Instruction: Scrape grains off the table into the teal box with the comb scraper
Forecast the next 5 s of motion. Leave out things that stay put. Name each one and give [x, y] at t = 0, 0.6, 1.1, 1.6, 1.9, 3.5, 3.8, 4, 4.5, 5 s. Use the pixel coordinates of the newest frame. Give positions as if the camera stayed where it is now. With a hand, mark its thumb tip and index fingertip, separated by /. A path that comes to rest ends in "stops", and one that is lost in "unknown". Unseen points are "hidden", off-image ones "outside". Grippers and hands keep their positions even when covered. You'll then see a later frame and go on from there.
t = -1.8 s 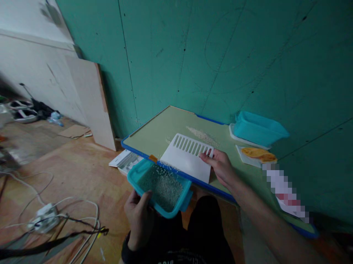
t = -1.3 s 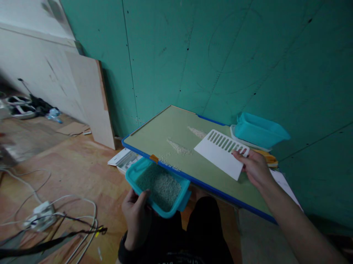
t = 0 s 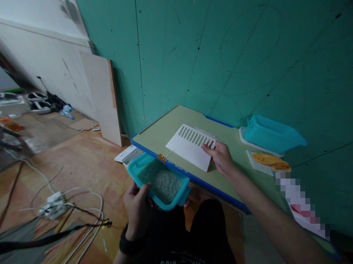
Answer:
teal plastic box with clip handles: [159, 182] [161, 184] [161, 183] [161, 183] [161, 183] [171, 193] [170, 193] [170, 193] [171, 194] [173, 195]
white comb scraper: [191, 147] [186, 155] [193, 132] [180, 148] [180, 150] [231, 142] [216, 131] [212, 129] [199, 138] [241, 145]
left hand: [152, 182]/[148, 188] [155, 185]/[150, 188] [153, 185]/[149, 189] [154, 185]/[150, 190] [154, 185]/[150, 190] [164, 193]/[160, 195] [164, 193]/[158, 194] [164, 194]/[157, 192] [164, 193]/[159, 192] [166, 195]/[161, 196]
right hand: [200, 145]/[204, 147] [198, 150]/[200, 151] [201, 132]/[204, 133] [190, 145]/[193, 146] [191, 147]/[193, 147] [240, 144]/[243, 148] [224, 132]/[226, 135] [219, 130]/[222, 133] [207, 141]/[209, 144] [253, 153]/[253, 155]

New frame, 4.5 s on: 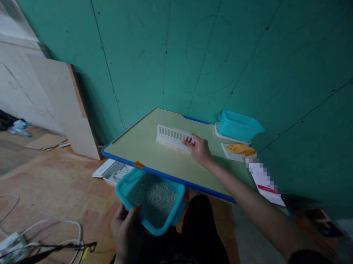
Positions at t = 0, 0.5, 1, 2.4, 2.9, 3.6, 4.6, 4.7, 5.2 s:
teal plastic box with clip handles: [151, 201] [153, 202] [156, 201] [155, 198] [146, 195] [140, 192] [134, 191] stops
white comb scraper: [175, 139] [213, 140] [208, 148] [182, 162] [201, 150] [169, 158] [168, 154] [167, 155] [176, 133]
left hand: [142, 203]/[137, 203] [144, 204]/[140, 206] [149, 203]/[143, 200] [147, 199]/[143, 199] [138, 197]/[134, 200] [132, 195]/[129, 200] [126, 194]/[122, 200] [127, 195]/[123, 199] [127, 195]/[123, 197]
right hand: [182, 141]/[185, 143] [222, 145]/[223, 147] [216, 152]/[218, 157] [193, 158]/[195, 160] [208, 147]/[210, 148] [178, 153]/[182, 155] [176, 149]/[181, 150] [175, 150]/[179, 151] [183, 133]/[186, 133]

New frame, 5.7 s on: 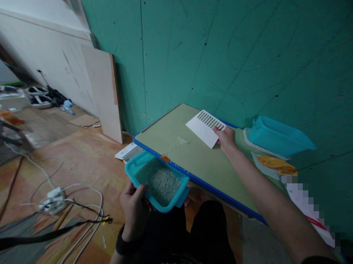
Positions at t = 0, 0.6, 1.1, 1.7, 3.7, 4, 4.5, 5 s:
teal plastic box with clip handles: [158, 181] [162, 183] [162, 183] [151, 177] [169, 191] [169, 191] [170, 192] [174, 195]
white comb scraper: [205, 128] [183, 146] [180, 154] [180, 136] [219, 129] [206, 128] [208, 134] [246, 152]
left hand: [149, 183]/[146, 186] [154, 186]/[150, 190] [155, 186]/[150, 189] [144, 182]/[139, 185] [161, 191]/[158, 197] [161, 191]/[157, 194] [163, 193]/[159, 194] [166, 195]/[163, 195]
right hand: [211, 126]/[213, 127] [193, 143]/[196, 144] [191, 151]/[193, 152] [188, 134]/[192, 135] [227, 129]/[228, 132] [215, 129]/[217, 132] [220, 138]/[221, 142] [256, 158]/[257, 163]

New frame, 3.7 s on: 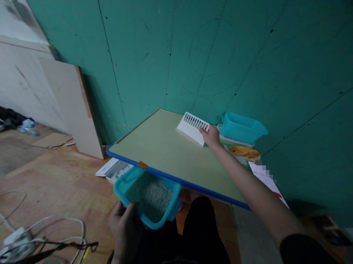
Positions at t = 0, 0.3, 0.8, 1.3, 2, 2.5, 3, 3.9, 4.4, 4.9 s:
teal plastic box with clip handles: [148, 197] [148, 197] [149, 198] [153, 200] [156, 199] [159, 197] [153, 194] [144, 190] [142, 190] [140, 191]
white comb scraper: [193, 128] [181, 130] [181, 135] [216, 146] [203, 150] [202, 161] [184, 164] [174, 158] [181, 147] [182, 151]
left hand: [139, 199]/[137, 206] [139, 199]/[136, 204] [141, 200]/[138, 203] [145, 202]/[142, 202] [149, 200]/[146, 202] [151, 197]/[147, 199] [145, 194]/[141, 194] [135, 192]/[132, 193] [133, 192]/[130, 194] [131, 192]/[127, 195]
right hand: [199, 128]/[202, 130] [189, 130]/[191, 132] [191, 137]/[193, 141] [223, 149]/[226, 154] [212, 153]/[214, 156] [211, 159]/[213, 160] [196, 158]/[198, 160] [183, 154]/[186, 155] [191, 145]/[193, 144] [189, 149]/[193, 148]

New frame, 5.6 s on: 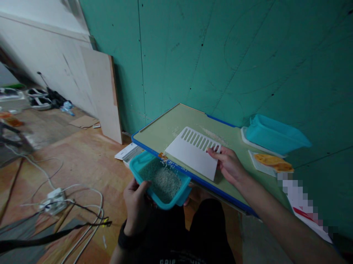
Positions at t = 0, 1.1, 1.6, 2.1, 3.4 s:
white comb scraper: [195, 152] [182, 150] [192, 139] [196, 122] [178, 147]
right hand: [207, 149]/[208, 150] [192, 147]/[195, 148] [204, 140]/[206, 140] [202, 121]/[204, 120] [185, 145]/[190, 146]

